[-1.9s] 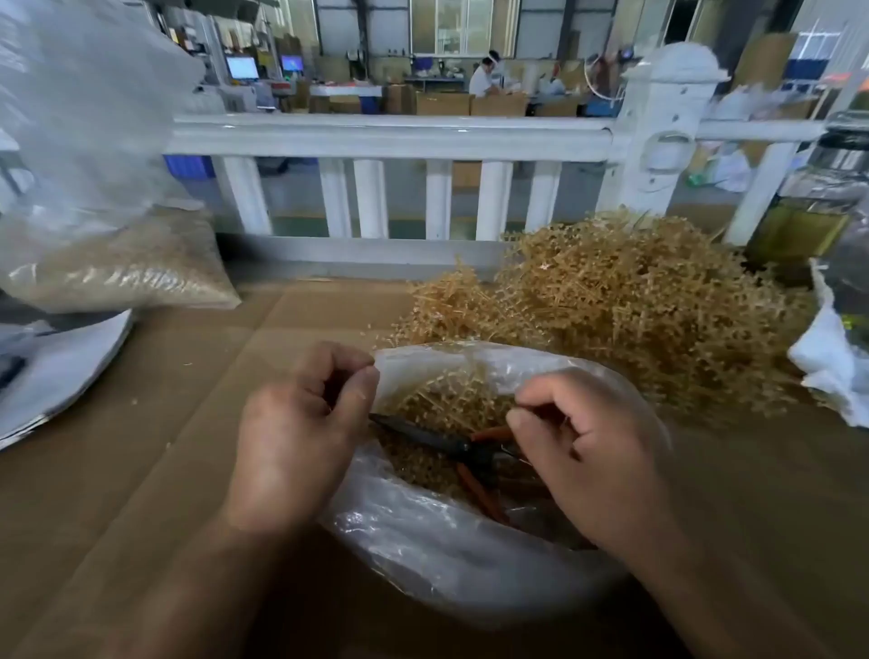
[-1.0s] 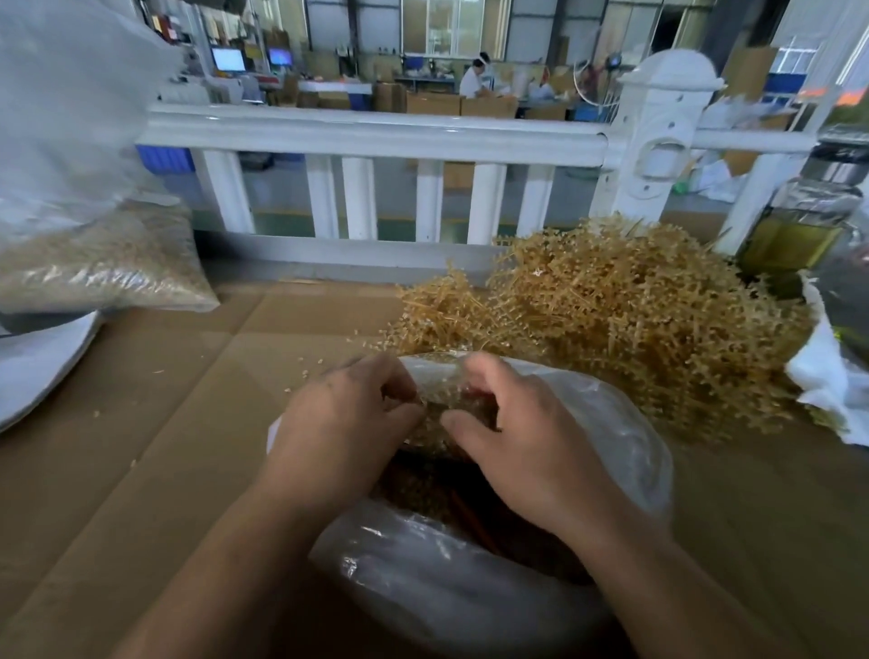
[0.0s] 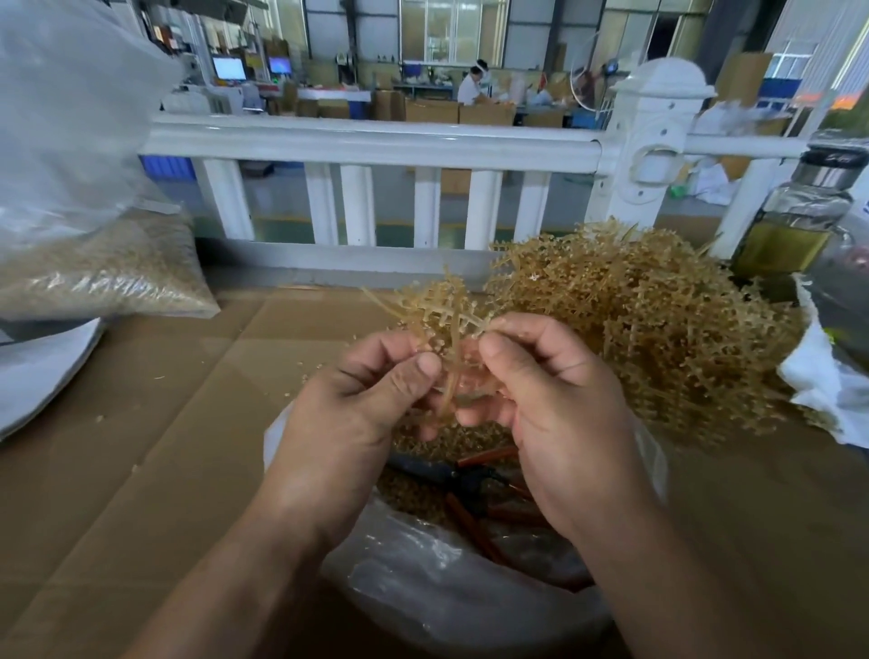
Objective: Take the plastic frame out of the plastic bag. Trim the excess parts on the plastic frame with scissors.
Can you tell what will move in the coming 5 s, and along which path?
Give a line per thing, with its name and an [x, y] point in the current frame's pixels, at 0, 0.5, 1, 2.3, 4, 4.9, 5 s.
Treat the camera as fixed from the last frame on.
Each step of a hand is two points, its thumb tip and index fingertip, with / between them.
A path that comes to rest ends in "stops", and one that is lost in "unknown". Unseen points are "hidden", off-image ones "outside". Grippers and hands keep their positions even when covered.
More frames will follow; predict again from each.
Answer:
translucent amber plastic frame: [451, 360] [439, 371] [441, 375] [335, 317] [342, 315] [366, 338] [367, 339]
red-handled scissors: [462, 481] [462, 481] [462, 481] [462, 478] [494, 391] [509, 407] [511, 406]
left hand: [433, 360]/[439, 366] [410, 376]/[418, 340] [413, 333]/[421, 338] [310, 305]/[310, 305] [346, 305]/[343, 311] [378, 334]/[379, 338] [379, 333]/[384, 337]
right hand: [487, 342]/[478, 337] [503, 348]/[473, 341] [486, 351]/[469, 348] [468, 507]/[454, 431] [446, 493]/[446, 378] [508, 494]/[474, 374] [507, 494]/[478, 381]

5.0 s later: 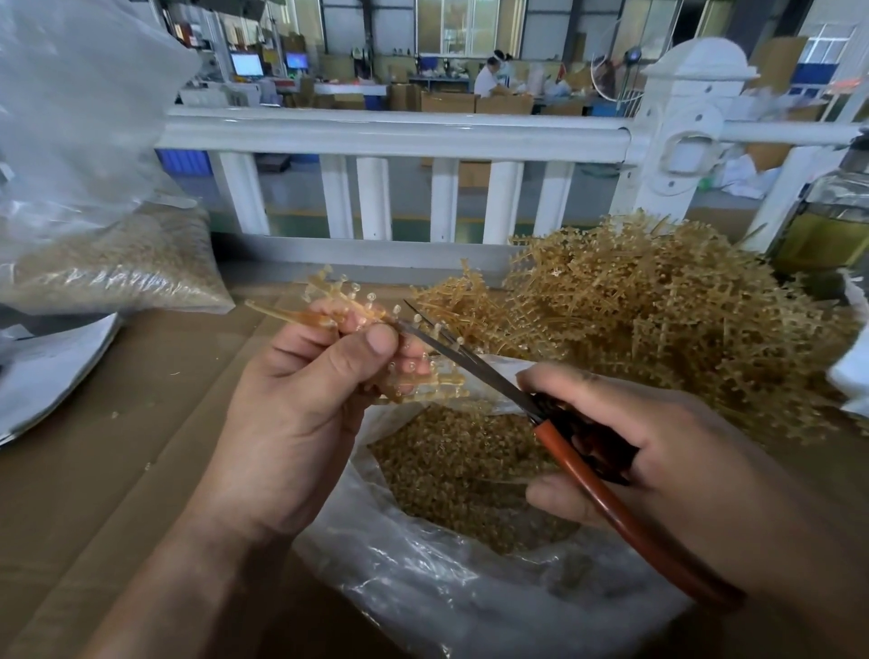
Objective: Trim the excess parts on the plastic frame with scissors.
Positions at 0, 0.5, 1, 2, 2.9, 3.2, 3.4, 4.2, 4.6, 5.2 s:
translucent amber plastic frame: [384, 340] [386, 343] [386, 342] [387, 342] [389, 342] [394, 343] [392, 342] [396, 344] [405, 346] [404, 348]
left hand: [398, 334]/[402, 336] [406, 345]/[402, 341] [403, 351]/[406, 344] [394, 351]/[402, 345] [401, 350]/[402, 347] [408, 347]/[409, 345] [406, 344]/[410, 345] [412, 351]/[409, 350] [419, 352]/[417, 350] [416, 345]/[421, 352]
right hand: [540, 516]/[504, 386] [542, 516]/[506, 381] [541, 518]/[504, 386] [540, 511]/[502, 382] [537, 506]/[504, 391] [535, 503]/[503, 399] [535, 502]/[501, 391] stops

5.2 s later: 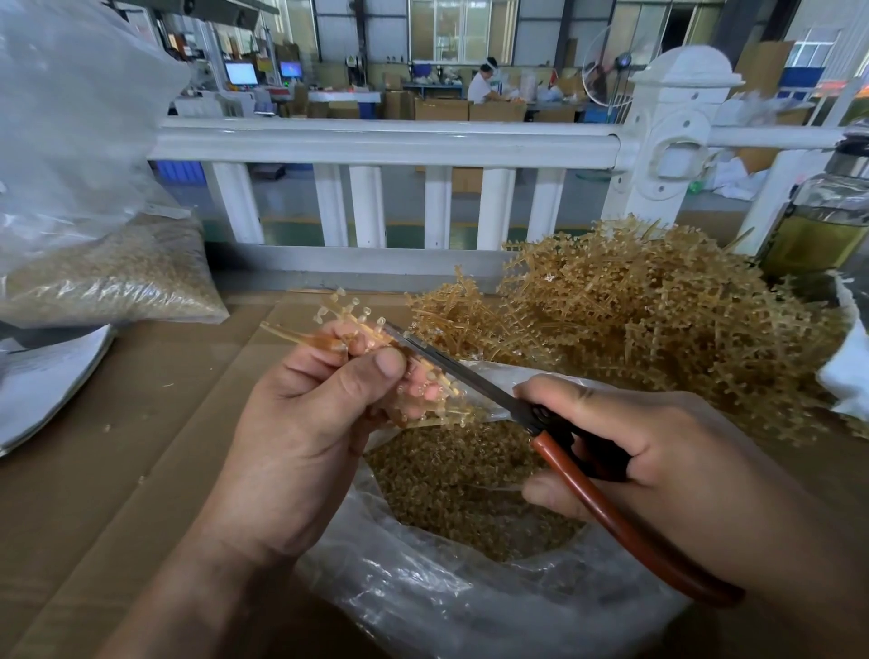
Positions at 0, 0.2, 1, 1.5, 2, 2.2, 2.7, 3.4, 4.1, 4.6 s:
translucent amber plastic frame: [396, 359] [398, 358] [407, 366] [407, 365] [412, 370] [412, 370] [412, 369] [424, 378] [430, 381] [432, 381]
left hand: [407, 356]/[413, 362] [410, 359]/[414, 363] [420, 371]/[422, 375] [421, 371]/[420, 373] [423, 366]/[427, 369] [425, 366]/[428, 369] [423, 367]/[420, 358] [426, 363]/[424, 373] [437, 374]/[424, 370] [429, 368]/[422, 375]
right hand: [531, 506]/[500, 405] [528, 504]/[500, 404] [529, 506]/[499, 407] [525, 502]/[505, 416] [530, 510]/[496, 406] [528, 515]/[496, 406] [541, 506]/[503, 395] [537, 510]/[501, 404] [517, 506]/[496, 401] [514, 499]/[495, 398]

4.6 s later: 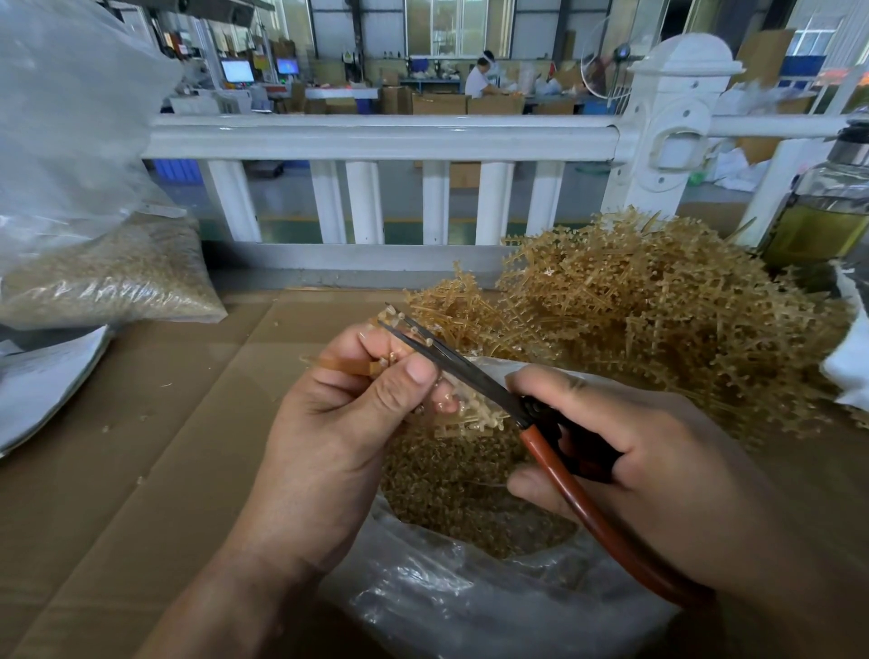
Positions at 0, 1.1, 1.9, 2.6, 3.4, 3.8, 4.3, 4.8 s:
translucent amber plastic frame: [430, 378] [439, 385] [442, 385] stops
left hand: [426, 365]/[420, 372] [439, 372]/[430, 375] [444, 374]/[428, 374] [442, 375]/[423, 371] [441, 373]/[425, 376] [435, 377]/[426, 381] [454, 383]/[432, 380] [442, 386]/[426, 385]

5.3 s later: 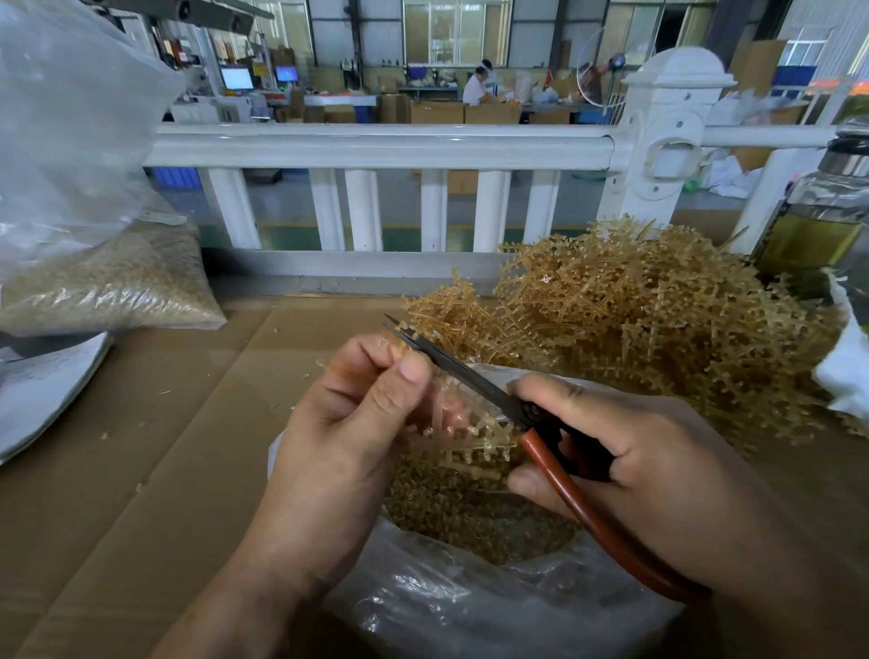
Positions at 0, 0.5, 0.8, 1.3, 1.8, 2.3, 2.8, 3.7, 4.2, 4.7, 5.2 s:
translucent amber plastic frame: [443, 404] [439, 404] [440, 407] [439, 416] [447, 424] [443, 424] [445, 421] [447, 421] [448, 424] [463, 429] [503, 420]
red-handled scissors: [530, 424] [523, 426] [523, 426] [519, 426] [520, 427] [516, 425] [515, 425] [517, 426] [547, 379] [557, 366] [613, 335]
left hand: [429, 364]/[420, 377] [409, 360]/[421, 379] [413, 360]/[423, 381] [414, 361]/[422, 379] [433, 367]/[434, 393] [427, 368]/[430, 394] [414, 362]/[421, 374] [421, 362]/[426, 384] [402, 356]/[420, 357] [405, 338]/[441, 340] [455, 394]/[465, 386]
right hand: [518, 501]/[497, 410] [513, 503]/[492, 405] [509, 493]/[491, 409] [506, 490]/[491, 407] [502, 484]/[484, 396] [497, 494]/[481, 399] [501, 493]/[485, 397] [502, 494]/[488, 398] [516, 470]/[505, 357] [524, 417]/[519, 335] [552, 399]/[572, 321]

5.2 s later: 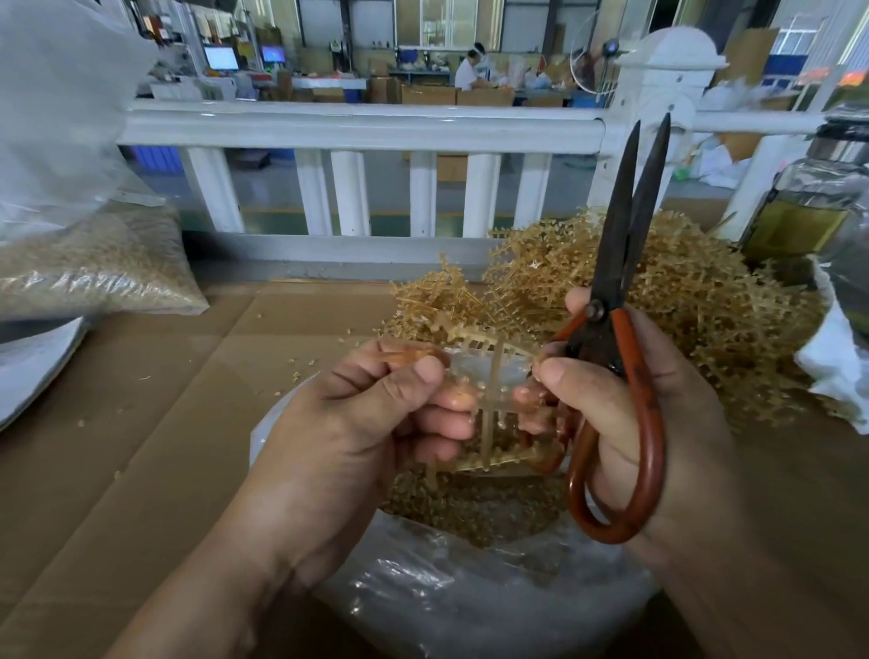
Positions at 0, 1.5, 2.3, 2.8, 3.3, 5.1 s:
translucent amber plastic frame: [489, 402] [506, 407] [514, 451] hidden hidden [452, 339]
red-handled scissors: [602, 315] [630, 304] [591, 314] hidden hidden [550, 347]
left hand: [440, 376]/[452, 368] [462, 384]/[456, 345] [505, 426]/[507, 412] unknown
right hand: [539, 381]/[560, 302] [570, 373]/[580, 285] [541, 370]/[550, 290] unknown

